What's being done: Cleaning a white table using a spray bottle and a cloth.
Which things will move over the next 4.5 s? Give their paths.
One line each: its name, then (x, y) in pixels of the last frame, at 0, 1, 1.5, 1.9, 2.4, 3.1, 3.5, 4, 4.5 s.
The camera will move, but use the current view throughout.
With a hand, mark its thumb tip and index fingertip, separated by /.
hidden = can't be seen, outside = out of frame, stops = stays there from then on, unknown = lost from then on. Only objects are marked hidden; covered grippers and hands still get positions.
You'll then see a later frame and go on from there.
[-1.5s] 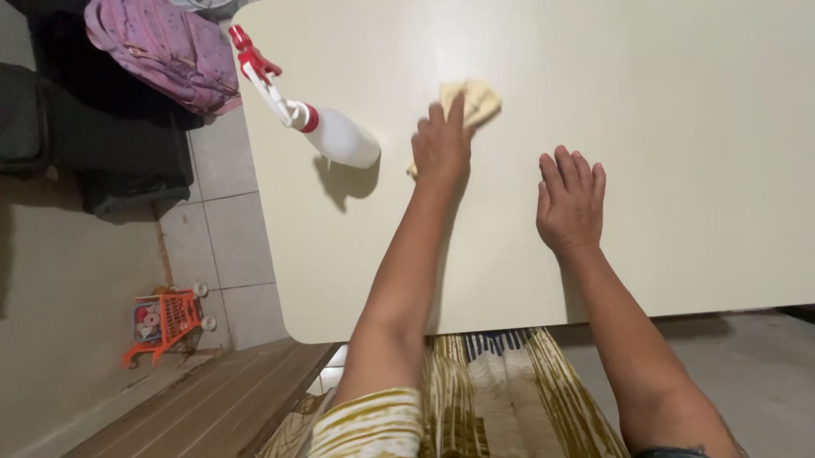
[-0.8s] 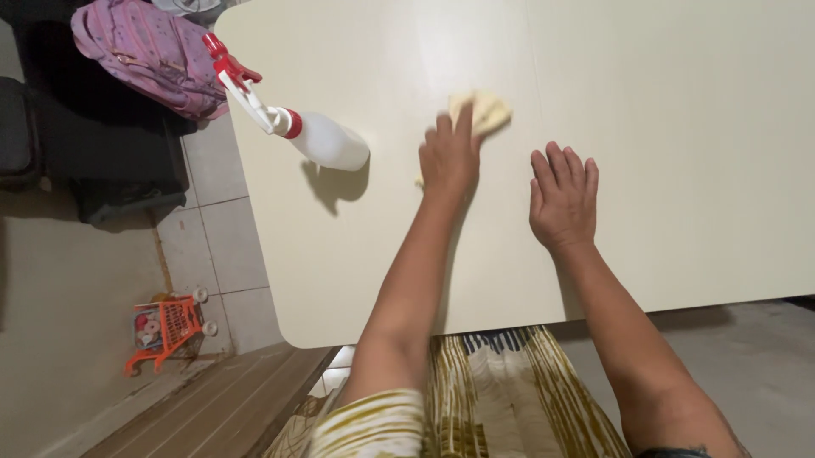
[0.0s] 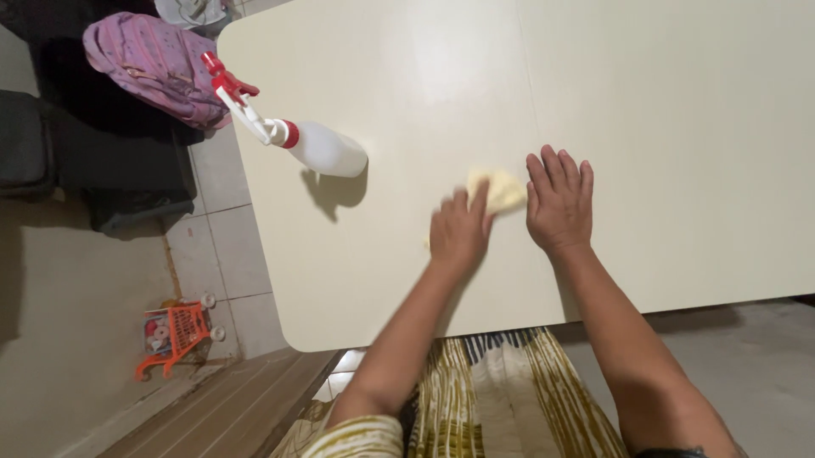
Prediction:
pale yellow cloth: (486, 204) (495, 211) (506, 81) (516, 257) (517, 94) (514, 145) (485, 161) (479, 92) (399, 271)
white spray bottle with red nozzle: (309, 141) (309, 141) (309, 141) (309, 141) (309, 141) (309, 141) (309, 141) (309, 141) (320, 164)
left hand: (491, 217)/(484, 181) (443, 205)/(417, 178) (441, 210)/(415, 183) (442, 212)/(415, 184) (442, 211)/(416, 183) (444, 212)/(418, 185) (444, 215)/(418, 189) (332, 176)/(261, 174) (315, 131)/(271, 106)
right hand: (531, 185)/(532, 158) (478, 234)/(498, 198) (490, 104)/(489, 73) (508, 284)/(500, 259) (506, 114)/(500, 87) (507, 164)/(500, 141) (485, 182)/(477, 161) (473, 117)/(471, 92) (419, 285)/(395, 279)

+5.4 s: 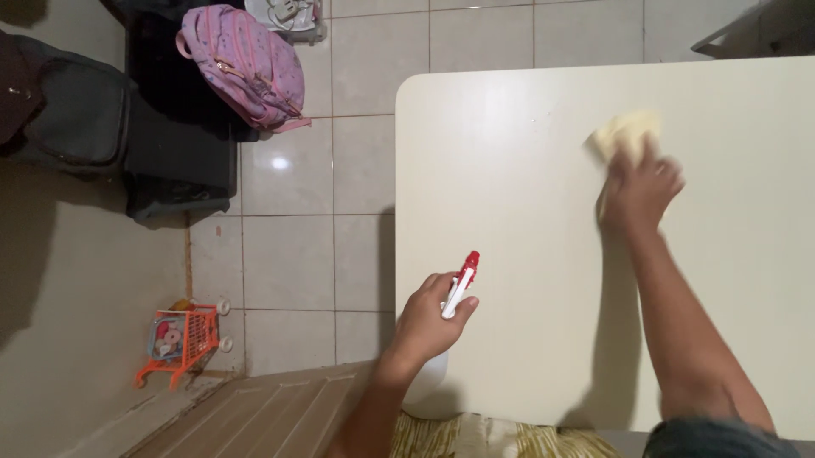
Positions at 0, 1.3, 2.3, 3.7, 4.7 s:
pale yellow cloth: (628, 145) (483, 336) (556, 259) (589, 209) (490, 286)
white spray bottle with red nozzle: (443, 321) (430, 316) (466, 347) (442, 269) (443, 253)
left hand: (476, 296)/(461, 273) (458, 297)/(442, 266) (509, 325)/(492, 290) (451, 233)/(421, 208) (443, 215)/(418, 189)
right hand: (614, 165)/(618, 146) (475, 358)/(452, 351) (568, 282)/(556, 272) (583, 227)/(587, 221) (486, 311)/(489, 297)

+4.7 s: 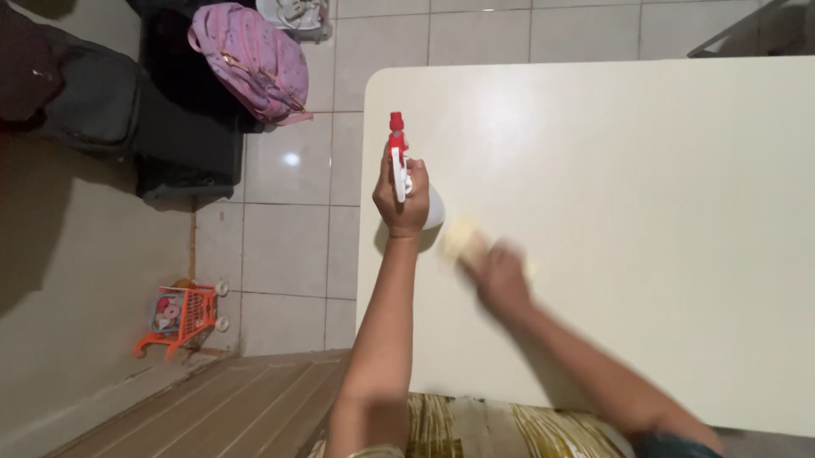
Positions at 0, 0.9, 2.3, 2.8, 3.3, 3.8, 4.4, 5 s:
pale yellow cloth: (470, 247) (530, 318) (726, 285) (634, 276) (775, 113) (691, 132) (623, 232) (680, 252)
white spray bottle with red nozzle: (411, 188) (463, 297) (619, 304) (592, 236) (580, 189) (584, 192) (586, 195) (590, 201)
left hand: (417, 164)/(394, 138) (477, 271)/(461, 237) (657, 302)/(639, 277) (627, 217)/(606, 191) (580, 156)/(561, 135) (579, 168)/(569, 139) (585, 170)/(574, 143) (589, 173)/(581, 145)
right hand: (465, 270)/(469, 258) (527, 331)/(522, 325) (719, 294)/(722, 296) (631, 290)/(638, 286) (766, 124)/(784, 129) (698, 156)/(684, 141) (647, 249)/(620, 238) (686, 267)/(677, 258)

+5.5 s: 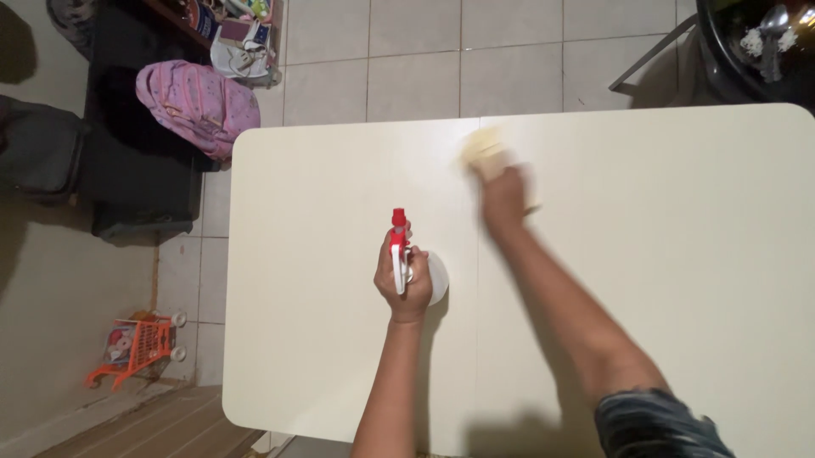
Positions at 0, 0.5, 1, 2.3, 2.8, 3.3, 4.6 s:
pale yellow cloth: (489, 158) (742, 132) (483, 380) (573, 309) (717, 192) (751, 214) (703, 295)
white spray bottle with red nozzle: (413, 268) (411, 268) (413, 267) (558, 270) (575, 254) (591, 245) (559, 343)
left hand: (411, 248)/(400, 225) (407, 248)/(395, 226) (412, 244)/(400, 221) (561, 248)/(565, 221) (580, 235)/(579, 213) (590, 224)/(592, 205) (567, 327)/(573, 302)
right hand: (478, 165)/(496, 172) (721, 123)/(752, 129) (492, 400)/(477, 389) (568, 317)/(581, 306) (691, 215)/(704, 196) (739, 238)/(735, 224) (689, 300)/(722, 294)

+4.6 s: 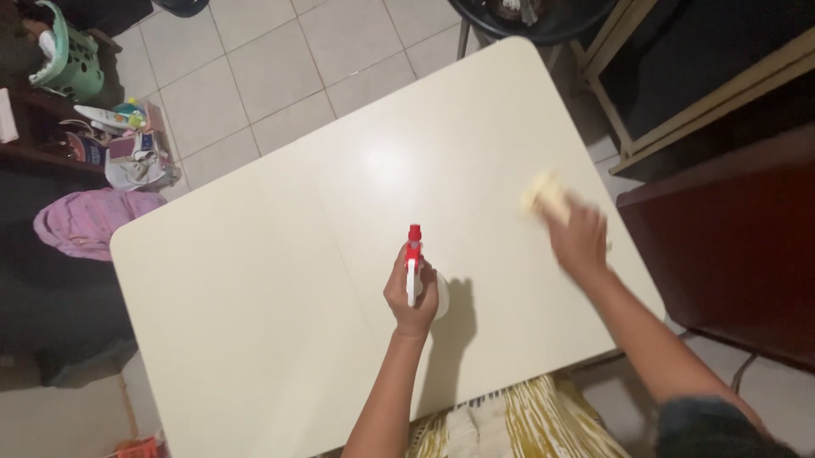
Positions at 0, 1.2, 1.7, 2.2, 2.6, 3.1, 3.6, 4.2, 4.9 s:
pale yellow cloth: (550, 202) (557, 321) (432, 376) (498, 303) (521, 287) (390, 363) (382, 319) (335, 286) (326, 327)
white spray bottle with red nozzle: (419, 282) (319, 352) (317, 354) (322, 351) (324, 348) (317, 355) (316, 360) (292, 375) (198, 359)
left hand: (423, 267)/(413, 241) (319, 331)/(302, 315) (323, 334)/(301, 316) (324, 330)/(302, 313) (327, 328)/(303, 310) (320, 336)/(293, 318) (321, 339)/(294, 321) (297, 355)/(268, 335) (194, 339)/(167, 326)
right hand: (538, 211)/(567, 196) (540, 326)/(577, 328) (438, 400)/(421, 385) (483, 310)/(513, 300) (508, 288)/(545, 287) (399, 384)/(383, 372) (397, 346)/(371, 328) (342, 309)/(328, 293) (317, 342)/(341, 320)

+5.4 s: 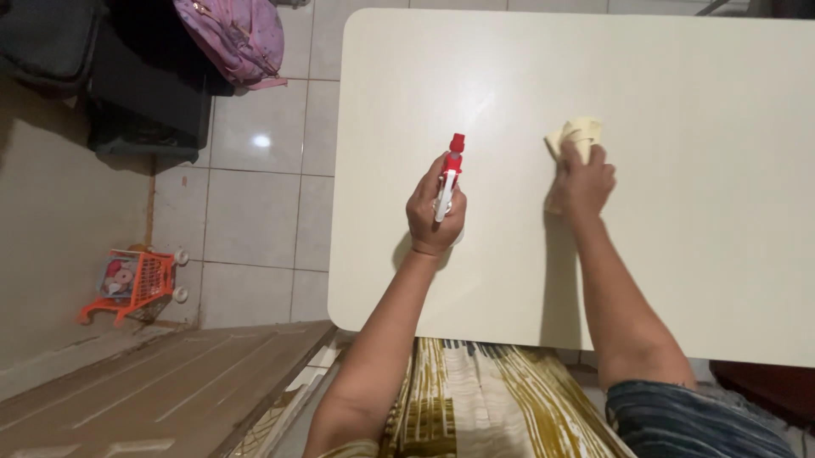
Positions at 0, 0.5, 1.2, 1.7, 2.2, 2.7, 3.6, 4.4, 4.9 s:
pale yellow cloth: (574, 146) (529, 194) (505, 170) (426, 283) (430, 179) (509, 43) (498, 112) (443, 159) (583, 53)
white spray bottle with red nozzle: (446, 204) (451, 209) (385, 243) (359, 207) (346, 194) (352, 176) (396, 198) (374, 131) (384, 118)
left hand: (450, 186)/(442, 154) (458, 193)/(452, 157) (391, 224)/(370, 199) (360, 189)/(342, 167) (351, 180)/(337, 153) (368, 161)/(349, 128) (424, 173)/(419, 150) (390, 111)/(377, 79) (391, 98)/(379, 70)
right hand: (557, 162)/(571, 147) (527, 206)/(548, 187) (495, 177)/(518, 184) (440, 300)/(421, 293) (437, 202)/(429, 190) (496, 62)/(499, 45) (501, 140)/(495, 111) (455, 182)/(434, 166) (564, 70)/(571, 52)

